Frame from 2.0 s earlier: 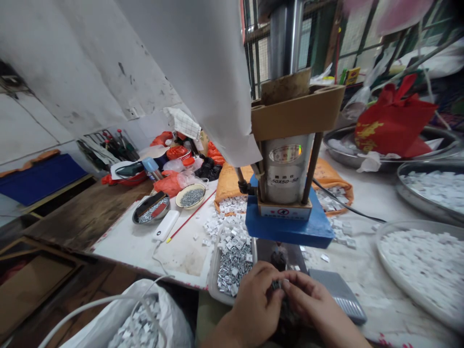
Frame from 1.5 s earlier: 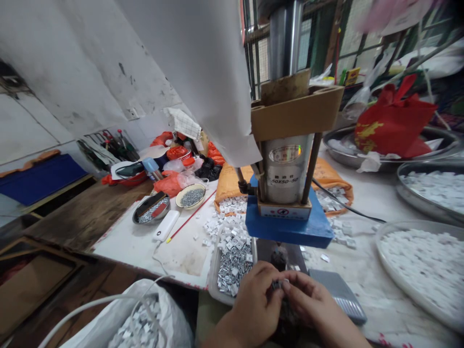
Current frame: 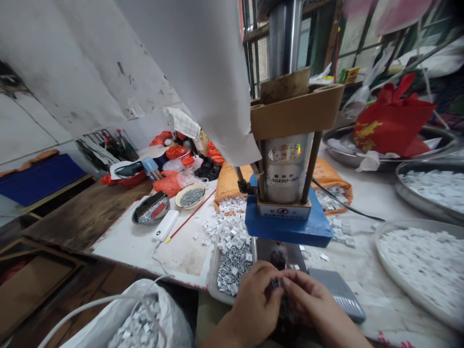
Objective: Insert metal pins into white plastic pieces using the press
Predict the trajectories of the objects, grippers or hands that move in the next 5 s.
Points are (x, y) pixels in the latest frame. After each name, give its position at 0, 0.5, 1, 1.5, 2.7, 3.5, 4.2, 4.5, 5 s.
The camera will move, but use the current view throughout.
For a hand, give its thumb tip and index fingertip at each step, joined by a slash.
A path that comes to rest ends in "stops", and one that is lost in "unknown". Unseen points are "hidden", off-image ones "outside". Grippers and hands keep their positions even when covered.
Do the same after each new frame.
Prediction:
small white plastic piece: hidden hidden hidden hidden (279, 252) (280, 253) (274, 246) (249, 257) hidden
small metal pin insert: (276, 282) (281, 277) (268, 270) (269, 272) hidden hidden hidden hidden hidden
left hand: (275, 291)/(288, 279) (275, 278)/(287, 276) (263, 268)/(270, 271) (264, 271)/(269, 274) (272, 252)/(277, 251) (273, 257)/(282, 261) (267, 246)/(277, 250) (241, 257)/(247, 257) (243, 278)/(249, 273)
right hand: (281, 277)/(276, 282) (282, 275)/(278, 273) (325, 244)/(319, 244) (312, 253)/(303, 252) (278, 257)/(271, 254) (322, 307)/(316, 294) (275, 255)/(269, 251) (272, 247)/(267, 252) (272, 255)/(266, 252)

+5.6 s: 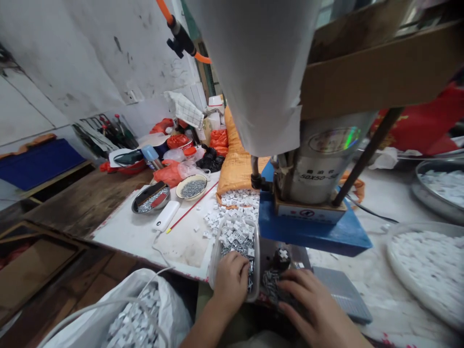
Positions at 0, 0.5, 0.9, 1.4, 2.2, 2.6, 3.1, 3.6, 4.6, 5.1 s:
small metal pin insert: hidden (270, 275) (283, 285) (284, 282) (278, 280) stops
left hand: (244, 264)/(252, 268) (262, 280)/(269, 281) (278, 294)/(284, 295) (278, 288)/(283, 286) (272, 281)/(276, 283) stops
right hand: (284, 295)/(277, 289) (286, 283)/(281, 282) (285, 282)/(282, 280) (282, 284)/(277, 277) (281, 281)/(275, 281) (280, 280)/(278, 286) stops

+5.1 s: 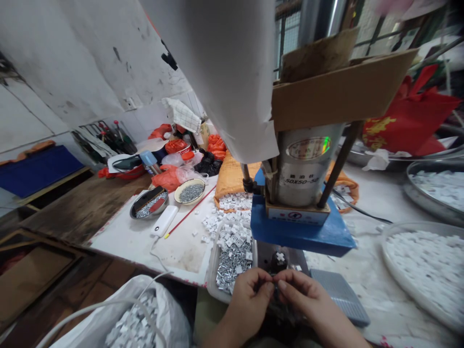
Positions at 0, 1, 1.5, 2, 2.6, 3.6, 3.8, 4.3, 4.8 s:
left hand: (270, 286)/(275, 288) (271, 287)/(275, 288) (271, 286)/(275, 288) (270, 285)/(273, 286) (269, 278)/(267, 283) (275, 283)/(283, 289) (278, 285)/(278, 287) (283, 288)/(280, 277) (284, 291)/(299, 285)
right hand: (276, 282)/(274, 288) (275, 280)/(274, 287) (275, 280)/(274, 287) (276, 279)/(274, 285) (321, 241)/(315, 244) (283, 270)/(282, 275) (284, 272)/(281, 275) (285, 275)/(283, 282) (284, 275)/(283, 276)

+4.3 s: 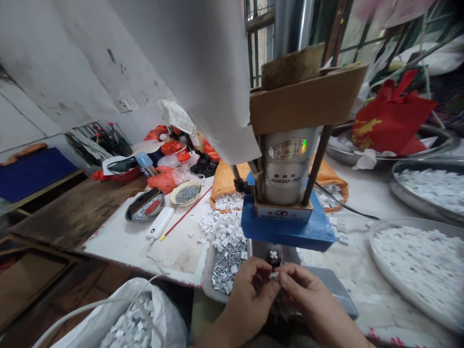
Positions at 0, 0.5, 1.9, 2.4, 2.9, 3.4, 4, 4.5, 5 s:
small white plastic piece: (274, 276) hidden (275, 251) (270, 246) (267, 248) stops
small metal pin insert: hidden hidden hidden hidden hidden hidden (266, 280) (282, 292) (278, 289)
left hand: (276, 285)/(273, 274) (276, 287)/(290, 281) (267, 259)/(277, 264) (266, 249)/(269, 251) (255, 254)/(259, 253) (240, 279)/(242, 282) (258, 282)/(266, 286) (274, 294)/(282, 294) (269, 286)/(275, 293)
right hand: (277, 272)/(276, 279) (277, 272)/(276, 273) (322, 310)/(318, 297) (279, 264)/(274, 255) (272, 256)/(269, 253) (273, 299)/(268, 305) (279, 287)/(275, 272) (280, 293)/(278, 268) (282, 296)/(276, 275)

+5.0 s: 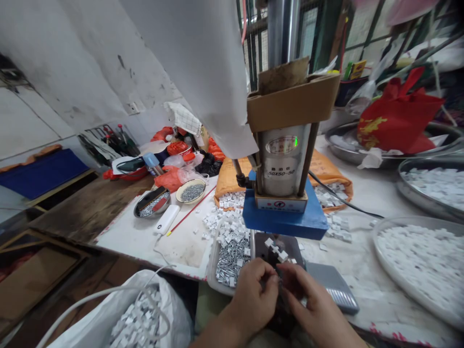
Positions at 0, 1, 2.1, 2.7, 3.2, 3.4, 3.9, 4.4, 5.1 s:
left hand: (270, 278)/(276, 284) (272, 289)/(278, 286) (281, 283)/(286, 284) (277, 282)/(281, 286) (273, 278)/(276, 281) stops
right hand: (283, 288)/(277, 268) (281, 281)/(281, 263) (283, 278)/(279, 269) (281, 278)/(277, 273) (282, 276)/(278, 275) (281, 276)/(277, 277) (280, 275)/(280, 285) stops

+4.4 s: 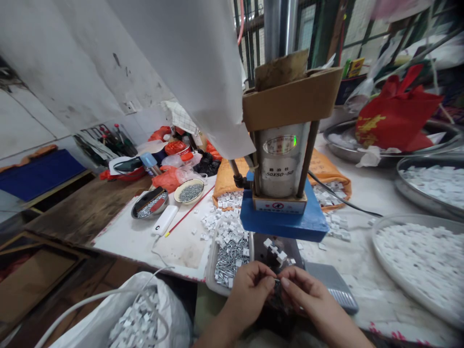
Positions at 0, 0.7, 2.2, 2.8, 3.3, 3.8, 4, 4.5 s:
small white plastic piece: hidden hidden hidden hidden hidden (292, 266) (283, 268) (279, 274)
small metal pin insert: (278, 280) (278, 281) (278, 279) (267, 269) (269, 272) (286, 265) hidden hidden
left hand: (273, 280)/(276, 282) (273, 282)/(276, 284) (271, 279)/(274, 280) (263, 267)/(263, 269) (267, 269)/(265, 273) (276, 267)/(285, 272) (272, 271)/(282, 275) (274, 278)/(277, 270)
right hand: (279, 276)/(279, 288) (280, 278)/(280, 288) (281, 275)/(280, 284) (310, 247)/(307, 252) (300, 227)/(295, 227) (293, 270)/(293, 260) (282, 272)/(283, 262) (279, 278)/(278, 263)

